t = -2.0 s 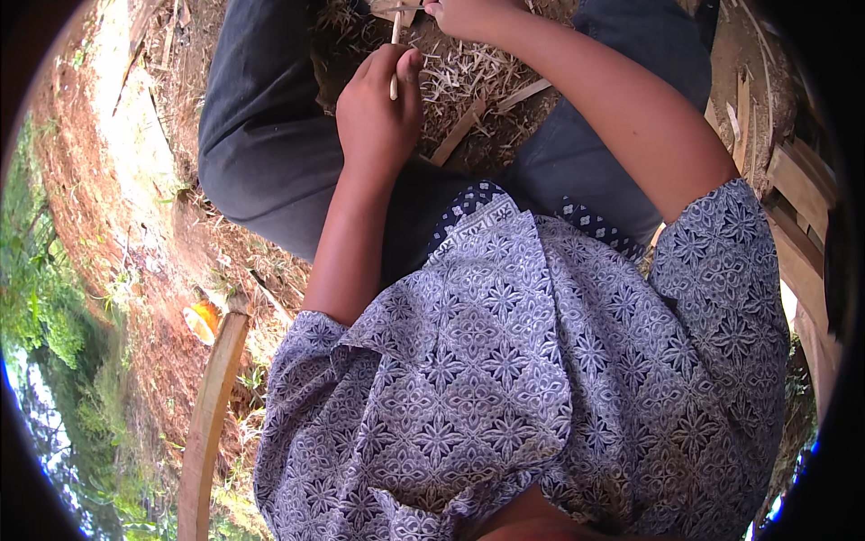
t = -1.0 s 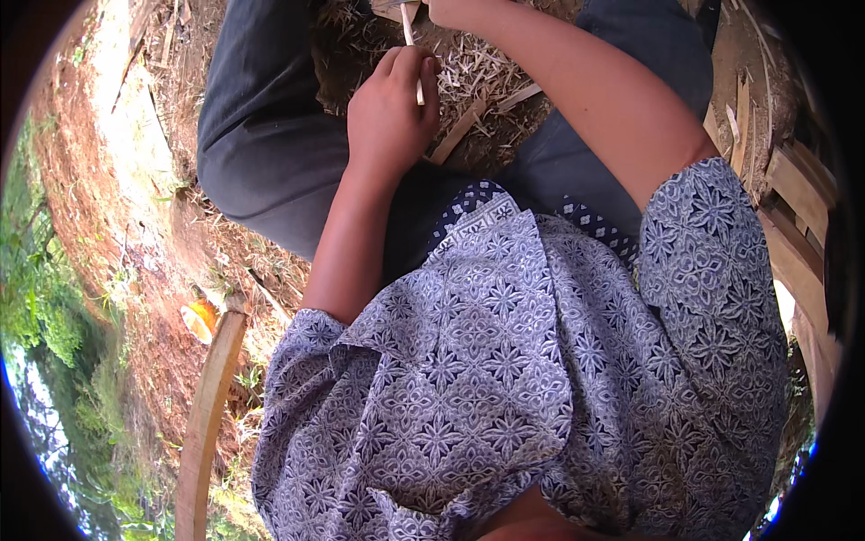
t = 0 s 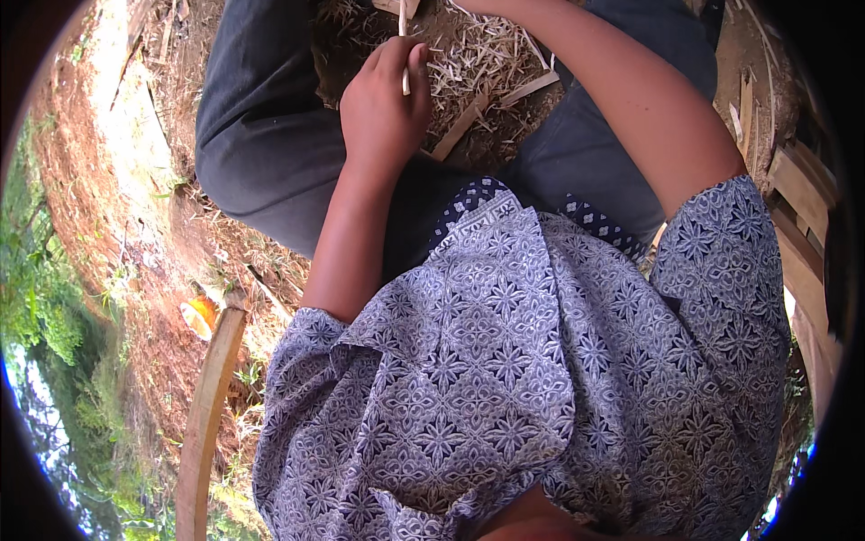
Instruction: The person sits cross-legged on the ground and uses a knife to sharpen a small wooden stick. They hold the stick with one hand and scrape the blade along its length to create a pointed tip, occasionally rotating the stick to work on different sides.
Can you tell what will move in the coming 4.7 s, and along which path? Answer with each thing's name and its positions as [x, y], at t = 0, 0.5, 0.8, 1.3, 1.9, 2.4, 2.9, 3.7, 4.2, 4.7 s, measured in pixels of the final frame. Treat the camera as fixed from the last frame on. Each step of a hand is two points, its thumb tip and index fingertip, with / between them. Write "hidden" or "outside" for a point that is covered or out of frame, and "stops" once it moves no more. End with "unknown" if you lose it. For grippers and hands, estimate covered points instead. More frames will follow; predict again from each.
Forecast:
thin wooden stick: [404, 41] [394, 45] [380, 38] [360, 40] [357, 43] [342, 40] [340, 26] [373, 23] [409, 29] [412, 29]
small carving knife: [413, 2] [407, 1] [405, 0] outside hidden hidden [396, 13] [384, 21] [413, 10] [440, 7]
left hand: [419, 51]/[419, 55] [410, 49]/[409, 56] [385, 37]/[402, 48] [352, 37]/[379, 45] [341, 37]/[373, 45] [312, 42]/[332, 46] [300, 39]/[313, 37] [349, 45]/[370, 48] [424, 58]/[433, 56] [438, 60]/[432, 64]
right hand: outside outside outside outside/[429, 2] outside outside [412, 12]/[413, 9] [411, 15]/[410, 12] [434, 11]/[438, 10] [463, 11]/[469, 9]

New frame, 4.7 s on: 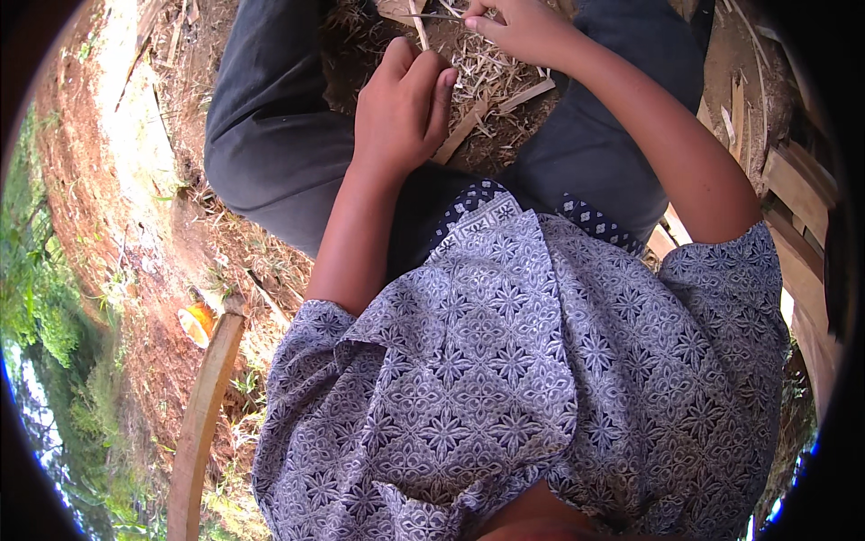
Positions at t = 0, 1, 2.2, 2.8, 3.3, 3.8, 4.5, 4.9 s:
left hand: [447, 69]/[441, 73] [460, 62]/[448, 64] [473, 71]/[461, 73] [461, 61]/[449, 63] [467, 66]/[457, 69] [470, 65]/[455, 65] [480, 77]/[463, 74] [480, 77]/[462, 75]
right hand: [471, 22]/[476, 20] [474, 21]/[481, 17] [453, 2]/[460, 2] [450, 13]/[456, 12] [465, 17]/[471, 15] [455, 8]/[462, 8] [470, 15]/[479, 15] [459, 5]/[466, 7]

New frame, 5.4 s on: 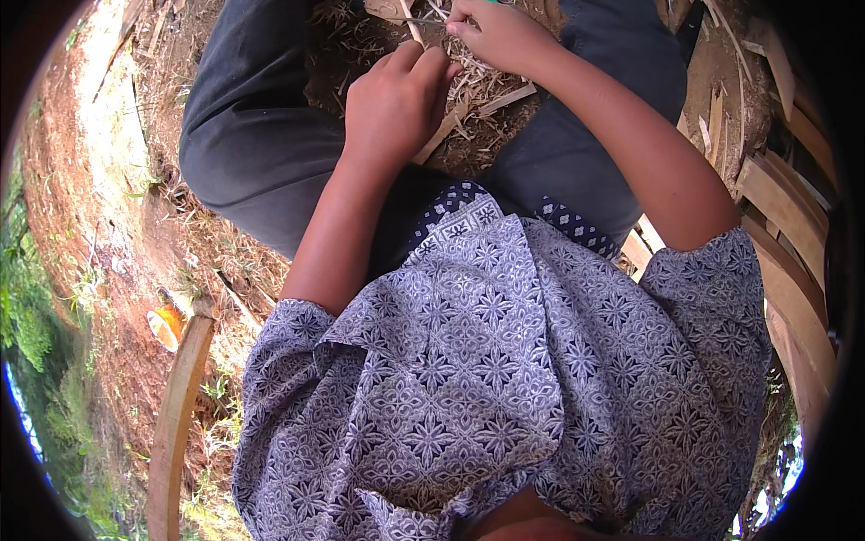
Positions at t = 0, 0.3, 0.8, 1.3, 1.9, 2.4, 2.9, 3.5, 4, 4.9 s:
thin wooden stick: [415, 32] [413, 32] [410, 34] [390, 24] [380, 24] outside [326, 10] [424, 55] [445, 66] [448, 57]
small carving knife: [437, 22] [420, 15] [427, 27] [398, 11] [392, 15] outside outside [444, 29] [463, 58] [473, 62]
left hand: [453, 68]/[433, 73] [449, 67]/[429, 72] [440, 65]/[425, 68] [422, 55]/[406, 63] [382, 38]/[376, 54] [297, 22]/[320, 31] [252, 29]/[293, 33] [447, 82]/[436, 85] [480, 99]/[466, 103] [485, 90]/[474, 91]
right hand: [453, 23]/[462, 23] [437, 12]/[445, 15] [448, 29]/[452, 28] [417, 9]/[425, 14] [405, 16]/[414, 14] outside outside [462, 33]/[467, 32] [482, 64]/[487, 58] [490, 62]/[503, 59]

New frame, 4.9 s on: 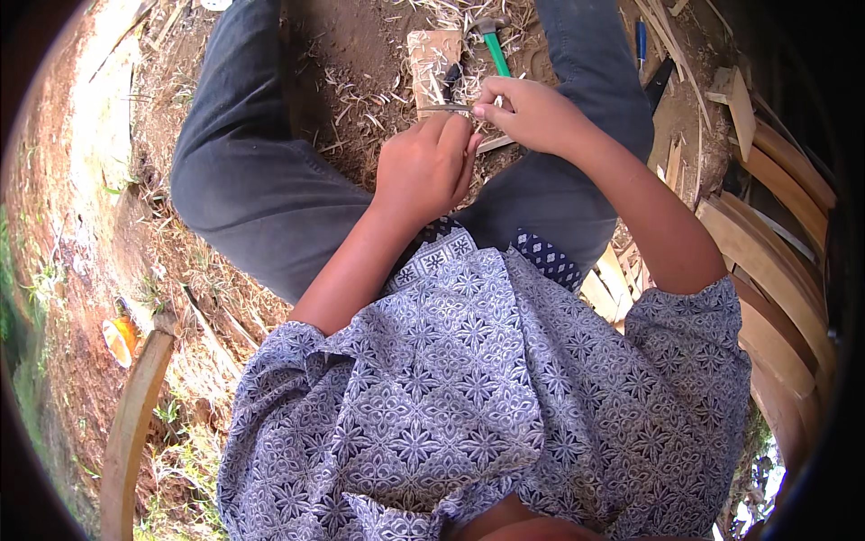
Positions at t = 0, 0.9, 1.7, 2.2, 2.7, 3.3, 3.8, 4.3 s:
small carving knife: [462, 108] [465, 104] [451, 59] [446, 91] [442, 66] [429, 73] [453, 92] hidden
left hand: [474, 138]/[463, 139] [480, 149]/[463, 151] [496, 159]/[472, 154] [494, 155]/[463, 154] [482, 150]/[463, 149] [477, 149]/[466, 148] [474, 146]/[461, 144] [481, 152]/[465, 150]
right hand: [478, 110]/[490, 108] [479, 107]/[492, 106] [466, 65]/[473, 65] [465, 91]/[472, 89] [459, 71]/[468, 70] [443, 73]/[452, 71] [472, 92]/[477, 89] [445, 61]/[452, 60]

